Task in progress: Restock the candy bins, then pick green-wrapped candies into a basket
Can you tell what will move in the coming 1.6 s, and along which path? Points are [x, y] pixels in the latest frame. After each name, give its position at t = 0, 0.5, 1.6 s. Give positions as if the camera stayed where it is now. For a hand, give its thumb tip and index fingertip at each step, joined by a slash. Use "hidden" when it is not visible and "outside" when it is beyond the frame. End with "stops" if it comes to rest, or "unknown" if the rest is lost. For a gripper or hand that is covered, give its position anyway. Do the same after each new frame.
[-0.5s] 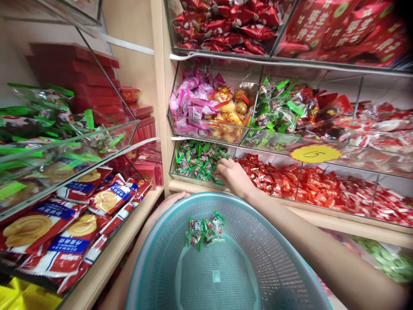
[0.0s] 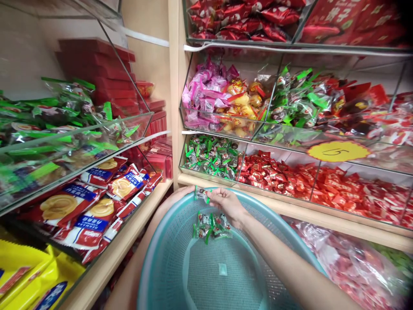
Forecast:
right hand: [207, 193]/[212, 195] [205, 193]/[210, 195] [201, 199]/[200, 190]

